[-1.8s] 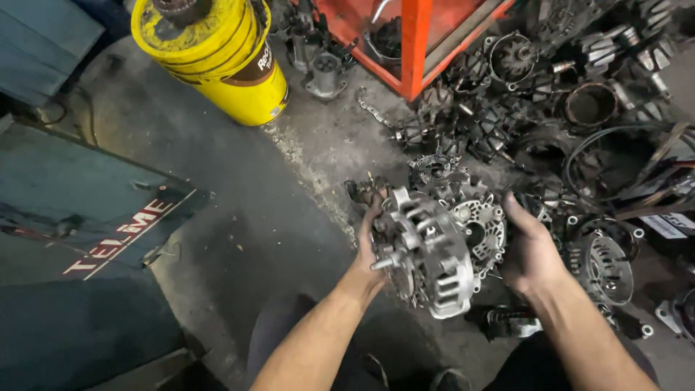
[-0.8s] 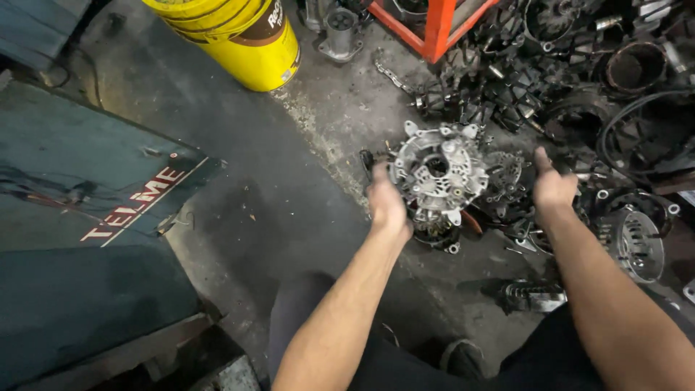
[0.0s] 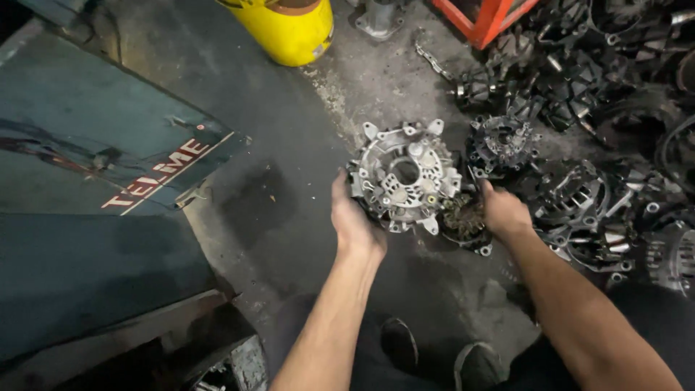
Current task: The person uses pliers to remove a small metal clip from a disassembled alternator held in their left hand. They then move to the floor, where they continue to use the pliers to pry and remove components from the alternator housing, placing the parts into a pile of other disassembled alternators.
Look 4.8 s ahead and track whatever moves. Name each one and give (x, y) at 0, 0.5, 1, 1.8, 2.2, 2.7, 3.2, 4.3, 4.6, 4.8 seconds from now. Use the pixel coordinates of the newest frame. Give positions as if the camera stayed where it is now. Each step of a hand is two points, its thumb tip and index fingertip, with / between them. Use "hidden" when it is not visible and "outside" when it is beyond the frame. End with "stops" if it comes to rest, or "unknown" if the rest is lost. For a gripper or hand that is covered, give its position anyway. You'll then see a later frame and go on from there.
silver alternator housing with rectifier: (404, 178) (418, 181) (421, 172) (412, 161) (418, 165) (417, 169) (423, 181) (440, 184) stops
orange-handled long-nose pliers: (478, 185) (487, 187) (498, 191) (615, 201) (570, 196) (509, 209) (542, 224) (519, 249) (527, 249) (546, 244)
left hand: (344, 174)/(370, 160) (351, 168)/(381, 155) (351, 164)/(378, 149) (339, 157)/(356, 138) (355, 152)/(364, 157) (361, 154)/(371, 148) (363, 162)/(377, 153) (383, 164)/(389, 154) (383, 163)/(399, 153) (378, 164)/(400, 150)
right hand: (490, 202)/(486, 189) (479, 210)/(481, 195) (484, 197)/(502, 178) (629, 193)/(616, 170) (576, 195)/(585, 181) (559, 222)/(536, 187) (600, 234)/(542, 183) (582, 244)/(551, 203) (593, 242)/(547, 194) (616, 249)/(567, 203)

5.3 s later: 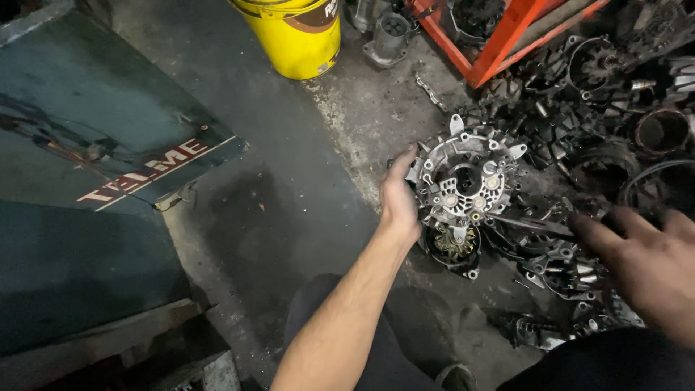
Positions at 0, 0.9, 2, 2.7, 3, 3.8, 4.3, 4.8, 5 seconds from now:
silver alternator housing with rectifier: (465, 179) (467, 175) (477, 201) (474, 199) (482, 199) (477, 197) (482, 198) stops
orange-handled long-nose pliers: (565, 230) (562, 226) (563, 255) (552, 247) (566, 263) (573, 270) (567, 261) stops
left hand: (408, 150)/(419, 145) (418, 154)/(417, 151) (429, 159)/(446, 156) (429, 157)/(450, 159) (431, 159)/(446, 155) (428, 158)/(447, 157) (432, 158)/(452, 155) (435, 160)/(449, 156) (435, 163)/(444, 157)
right hand: (612, 259)/(580, 214) (599, 258)/(592, 231) (573, 274)/(555, 232) (601, 255)/(559, 226) (565, 278)/(553, 246) (576, 289)/(561, 257) (578, 276)/(572, 244) (586, 284)/(569, 245) (589, 270)/(577, 237)

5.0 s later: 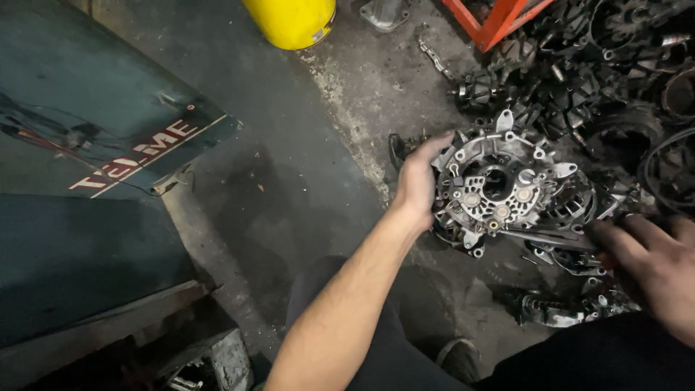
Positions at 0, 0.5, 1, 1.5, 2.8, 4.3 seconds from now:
silver alternator housing with rectifier: (496, 182) (498, 184) (498, 183) (509, 195) (504, 181) (506, 200)
orange-handled long-nose pliers: (586, 245) (588, 246) (592, 270) (596, 265) (602, 246) (645, 254)
left hand: (443, 143)/(452, 134) (442, 139)/(460, 135) (442, 139)/(464, 137) (463, 149)/(474, 139) (458, 140)/(470, 138) (463, 146)/(488, 155)
right hand: (609, 255)/(597, 220) (603, 258)/(595, 227) (590, 285)/(596, 248) (608, 286)/(603, 252) (632, 271)/(635, 226) (675, 248)/(678, 240)

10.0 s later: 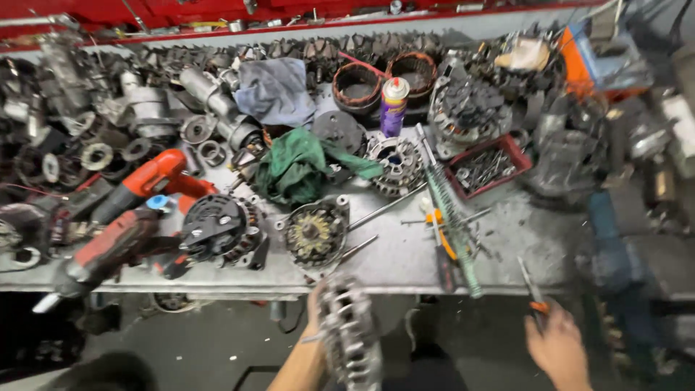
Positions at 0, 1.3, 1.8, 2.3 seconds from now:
silver alternator housing with rectifier: (347, 335) outside hidden hidden
left hand: (329, 279)/(344, 283) outside unknown

